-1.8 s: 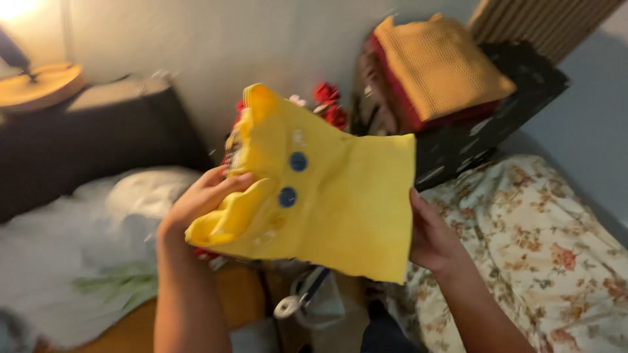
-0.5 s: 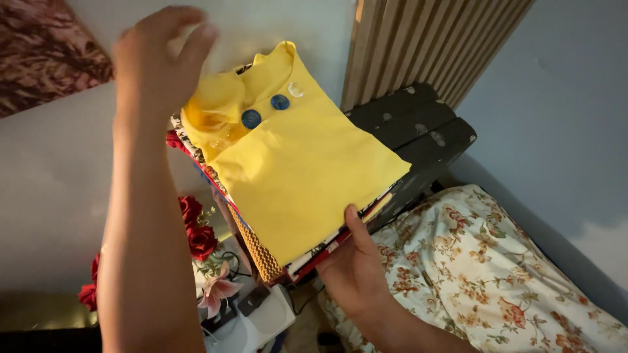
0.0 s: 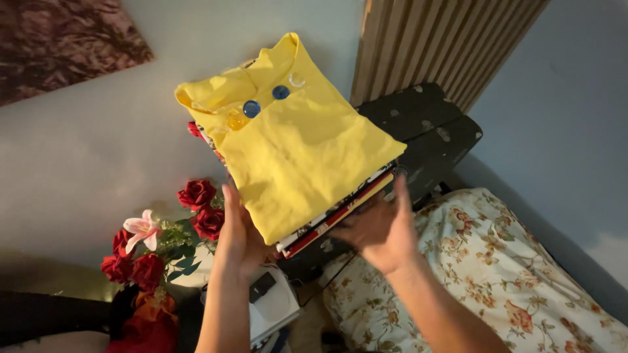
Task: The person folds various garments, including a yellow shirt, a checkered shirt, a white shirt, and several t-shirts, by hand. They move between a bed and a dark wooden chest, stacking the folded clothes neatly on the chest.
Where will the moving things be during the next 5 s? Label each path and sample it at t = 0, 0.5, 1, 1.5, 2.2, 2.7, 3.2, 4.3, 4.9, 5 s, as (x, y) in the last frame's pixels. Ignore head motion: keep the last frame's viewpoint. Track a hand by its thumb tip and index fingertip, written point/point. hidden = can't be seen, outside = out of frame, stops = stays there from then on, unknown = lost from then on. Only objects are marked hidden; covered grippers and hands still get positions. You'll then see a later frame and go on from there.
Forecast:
stack of folded clothes topped by a yellow buttoned shirt: (292, 149) (300, 135) (294, 139) (294, 137) (293, 149) (293, 149) (299, 160) (289, 153) (287, 159) (287, 160)
left hand: (228, 189)/(268, 182) (255, 131)/(249, 131) (244, 148)/(223, 138) (330, 160)/(309, 126) (363, 226)/(335, 167) (280, 151)/(265, 121) (207, 87)/(194, 95) (196, 92)/(206, 76) (190, 88)/(197, 79) (189, 91)/(197, 84)
right hand: (403, 174)/(357, 179) (382, 153)/(361, 155) (374, 156)/(369, 146) (315, 140)/(309, 114) (265, 148)/(263, 109) (277, 151)/(269, 114) (266, 159)/(256, 109) (243, 103)/(239, 103) (240, 120)/(238, 119) (240, 122)/(240, 120)

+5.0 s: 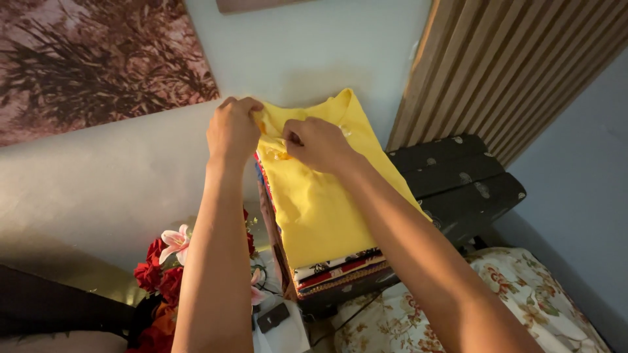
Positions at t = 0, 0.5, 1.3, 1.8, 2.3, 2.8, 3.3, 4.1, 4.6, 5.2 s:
stack of folded clothes topped by a yellow buttoned shirt: (329, 186) (327, 183) (320, 189) (343, 181) (343, 181) (343, 181) (343, 181) (343, 181) hidden hidden
left hand: (251, 111)/(259, 106) (259, 120)/(257, 107) (274, 131)/(247, 124) (367, 253)/(336, 208) (330, 261)/(329, 242) (342, 265)/(342, 244) outside outside outside outside
right hand: (291, 144)/(291, 142) (275, 164)/(292, 154) (308, 132)/(321, 125) (351, 231)/(347, 188) (375, 265)/(362, 224) (375, 255)/(367, 212) (405, 294)/(413, 270) outside outside outside

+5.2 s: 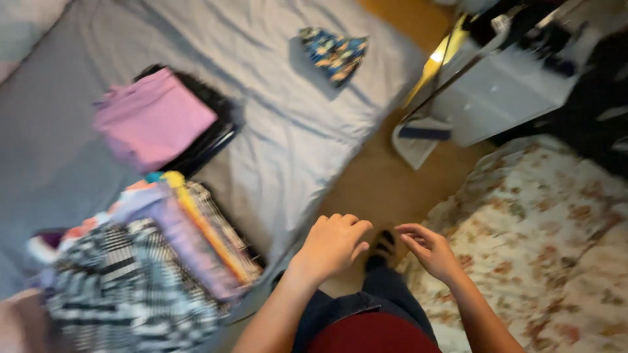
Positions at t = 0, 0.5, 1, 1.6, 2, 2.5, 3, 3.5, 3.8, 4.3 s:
folded checkered shirt with lavender garment: (132, 284) (132, 284) (132, 284) (132, 284) (132, 284) (132, 284) (132, 284) (132, 284) (127, 277) (103, 294)
left hand: (365, 247)/(367, 228) (202, 333)/(184, 296) (208, 318)/(204, 285) outside/(173, 298) (189, 346)/(165, 304) (178, 339)/(164, 297) (167, 344)/(168, 293) outside/(176, 305) (149, 350)/(160, 299) outside/(131, 323)
right hand: (404, 238)/(399, 231) (282, 288)/(278, 280) (264, 298)/(261, 272) (253, 307)/(250, 285) (232, 316)/(225, 310) (225, 346)/(209, 317) (250, 313)/(245, 299) (246, 306)/(250, 298) (217, 331)/(213, 317) (192, 295)/(159, 294)

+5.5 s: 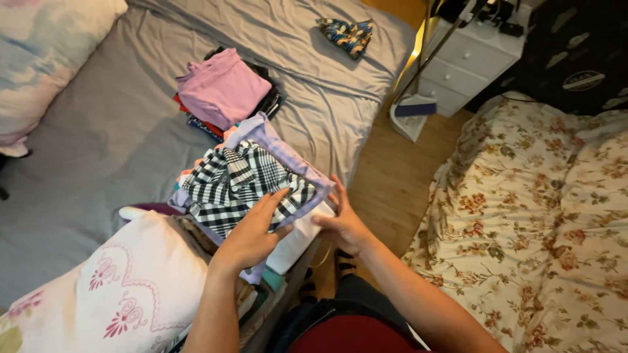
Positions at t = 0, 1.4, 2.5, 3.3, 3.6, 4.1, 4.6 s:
folded checkered shirt with lavender garment: (250, 186) (318, 200) (491, 165) (515, 99) (533, 71) outside outside
left hand: (294, 229)/(289, 189) (351, 264)/(345, 187) (454, 159)/(439, 125) (506, 80)/(502, 59) (526, 52)/(523, 30) outside outside
right hand: (315, 219)/(331, 176) (321, 176)/(298, 173) (566, 158)/(531, 134) (566, 106)/(532, 108) (559, 91)/(553, 92) outside outside

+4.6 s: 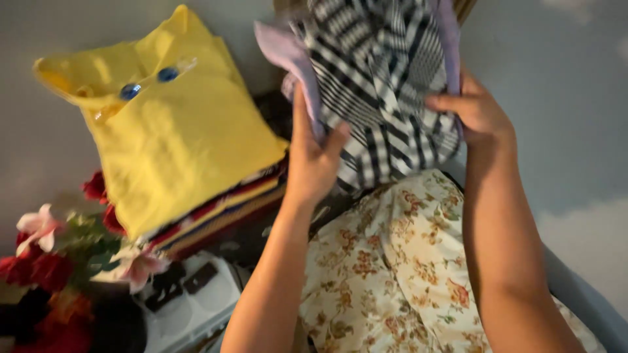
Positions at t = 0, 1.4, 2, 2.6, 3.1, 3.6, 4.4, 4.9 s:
folded checkered shirt with lavender garment: (378, 83) (398, 90) stops
left hand: (347, 125)/(303, 77) (342, 296)/(342, 268) outside outside outside unknown
right hand: (429, 106)/(429, 53) (360, 219)/(364, 200) outside outside outside outside outside outside

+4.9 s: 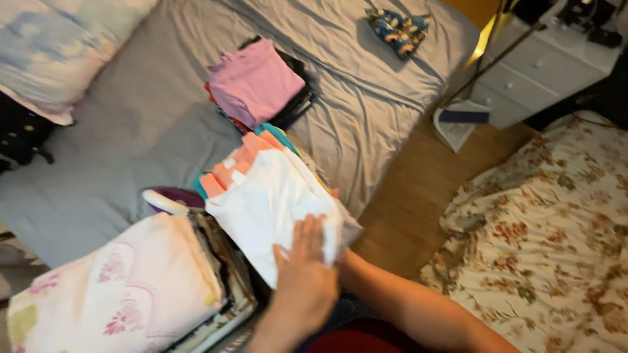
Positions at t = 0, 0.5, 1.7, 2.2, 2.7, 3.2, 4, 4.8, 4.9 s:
folded white shirt bundle: (280, 211) (309, 213) (538, 193) (613, 113) outside outside outside outside outside
left hand: (333, 267)/(317, 221) (235, 258)/(259, 261) (568, 143)/(545, 143) outside outside outside outside outside outside
right hand: (335, 223)/(308, 214) (330, 213)/(302, 210) (624, 217)/(580, 208) outside outside outside outside outside outside

